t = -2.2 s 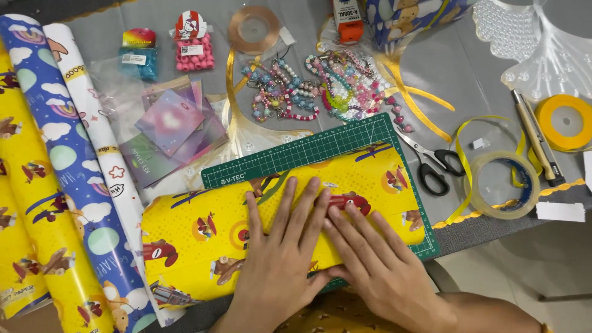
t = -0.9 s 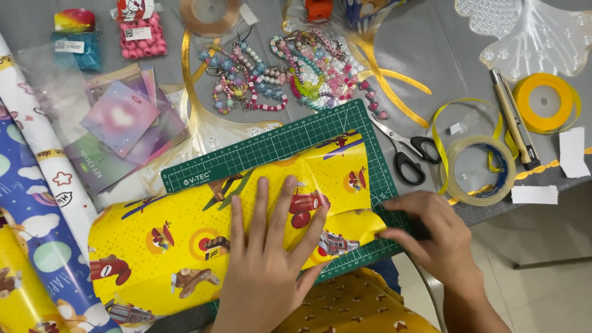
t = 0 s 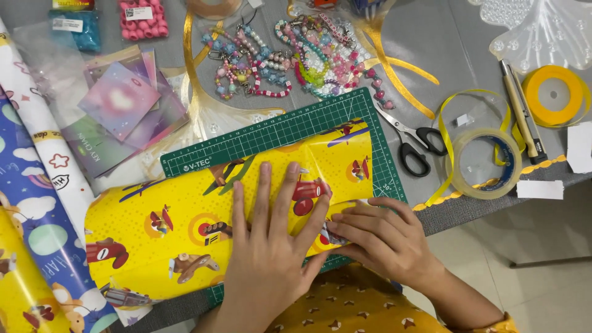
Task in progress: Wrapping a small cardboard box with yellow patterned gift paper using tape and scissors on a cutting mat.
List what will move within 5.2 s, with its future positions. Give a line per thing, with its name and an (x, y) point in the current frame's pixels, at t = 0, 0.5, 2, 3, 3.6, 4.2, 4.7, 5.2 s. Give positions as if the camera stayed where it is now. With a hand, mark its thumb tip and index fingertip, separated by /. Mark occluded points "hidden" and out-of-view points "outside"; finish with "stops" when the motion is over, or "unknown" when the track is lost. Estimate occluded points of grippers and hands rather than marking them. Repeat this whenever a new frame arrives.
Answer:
box in yellow patterned gift paper: (233, 216) (235, 215) (232, 216) (236, 215) (240, 218) (239, 226) (232, 232) (229, 228)
left hand: (333, 252)/(331, 190) (329, 255)/(331, 194) (326, 228)/(329, 207) (337, 249)/(336, 224) (336, 252)/(333, 215) (342, 255)/(322, 199) (350, 259)/(325, 205) (358, 265)/(323, 198)
right hand: (333, 246)/(334, 224) (360, 249)/(379, 221) (340, 240)/(345, 222) (354, 228)/(346, 223) (370, 222)/(377, 212) (358, 226)/(323, 204) (328, 183)/(311, 145) (305, 169)/(295, 146)

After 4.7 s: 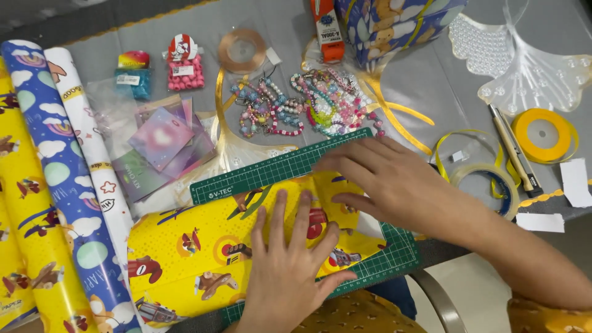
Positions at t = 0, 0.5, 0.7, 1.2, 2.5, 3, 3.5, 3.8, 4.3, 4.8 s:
left hand: (356, 279)/(332, 227) (363, 284)/(330, 221) (368, 283)/(328, 214) (366, 279)/(329, 216) (367, 283)/(330, 223) (365, 283)/(328, 225) (367, 282)/(329, 218) (365, 284)/(328, 212) (366, 283)/(330, 220) (365, 282)/(329, 226)
right hand: (334, 206)/(319, 173) (315, 195)/(306, 175) (315, 194)/(304, 178) (316, 183)/(324, 179) (355, 212)/(345, 205) (321, 191)/(305, 169) (335, 187)/(324, 168) (325, 186)/(319, 166) (354, 227)/(329, 208) (319, 193)/(317, 171)

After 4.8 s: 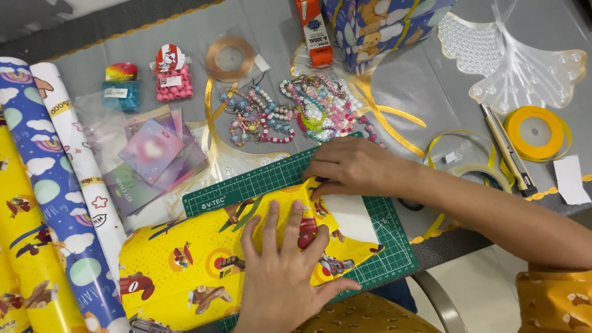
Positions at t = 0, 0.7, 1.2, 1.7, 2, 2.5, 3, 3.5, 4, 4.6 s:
right hand: (312, 198)/(309, 176) (338, 186)/(337, 179) (322, 207)/(313, 170) (325, 176)/(319, 167) (312, 195)/(305, 184) (312, 194)/(295, 181) (313, 197)/(299, 183) (331, 185)/(322, 176) (329, 194)/(319, 169) (316, 190)/(315, 180)

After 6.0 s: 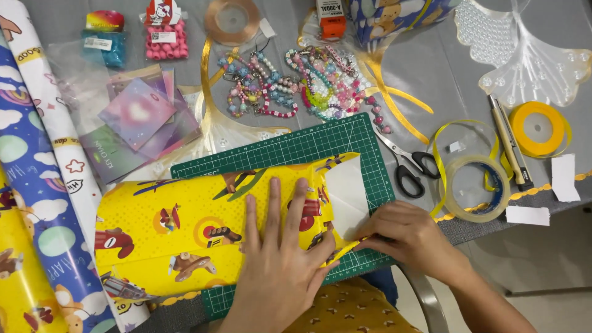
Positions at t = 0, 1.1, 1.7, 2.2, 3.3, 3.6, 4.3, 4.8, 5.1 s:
box in yellow patterned gift paper: (225, 231) (229, 231) (224, 231) (225, 230) (242, 165) (264, 171) (261, 165) (264, 158) (263, 158)
left hand: (332, 265)/(328, 240) (325, 259)/(329, 248) (325, 261)/(324, 250) (329, 243)/(319, 245) (284, 261)/(291, 250) (240, 234)/(243, 218) (273, 259)/(273, 251) (282, 244)/(282, 250) (287, 243)/(288, 237)
right hand: (356, 248)/(355, 236) (338, 254)/(339, 252) (399, 227)/(402, 223) (357, 251)/(356, 244) (328, 204)/(317, 165) (321, 238)/(333, 179) (301, 248)/(289, 240) (296, 235)/(301, 231) (315, 235)/(322, 207)

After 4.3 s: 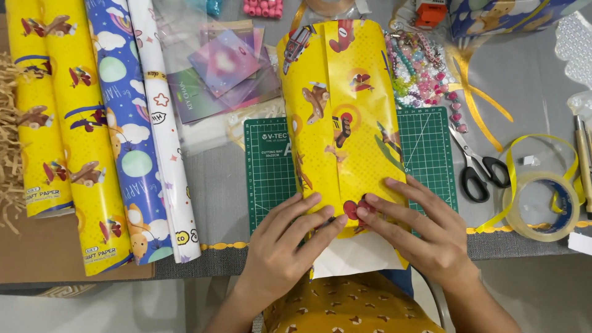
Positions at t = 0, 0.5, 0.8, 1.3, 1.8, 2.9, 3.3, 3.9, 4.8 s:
left hand: (335, 227)/(342, 218) (347, 215)/(347, 220) (353, 214)/(357, 208) (375, 219)/(391, 206) (358, 201)/(392, 172) (376, 201)/(406, 168) (389, 220)/(397, 213) (404, 222)/(403, 218) (384, 226)/(411, 206)
right hand: (365, 223)/(360, 210) (356, 211)/(367, 207) (370, 216)/(391, 188) (388, 237)/(419, 220) (393, 241)/(420, 223) (389, 234)/(407, 228) (386, 235)/(402, 250) (380, 243)/(394, 253) (394, 226)/(402, 215)

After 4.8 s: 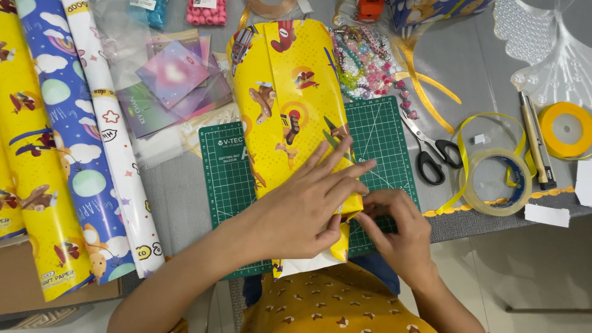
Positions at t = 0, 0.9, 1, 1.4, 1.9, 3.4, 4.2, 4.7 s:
left hand: (341, 217)/(365, 194) (351, 214)/(375, 168) (353, 215)/(376, 168) (350, 213)/(371, 175) (346, 216)/(376, 174) (332, 211)/(373, 161) (327, 222)/(356, 168) (313, 203)/(346, 167)
right hand: (357, 216)/(364, 204) (356, 212)/(364, 191) (359, 210)/(365, 192) (356, 209)/(364, 194) (355, 216)/(363, 189) (360, 214)/(364, 194) (347, 217)/(370, 170) (350, 218)/(356, 195)

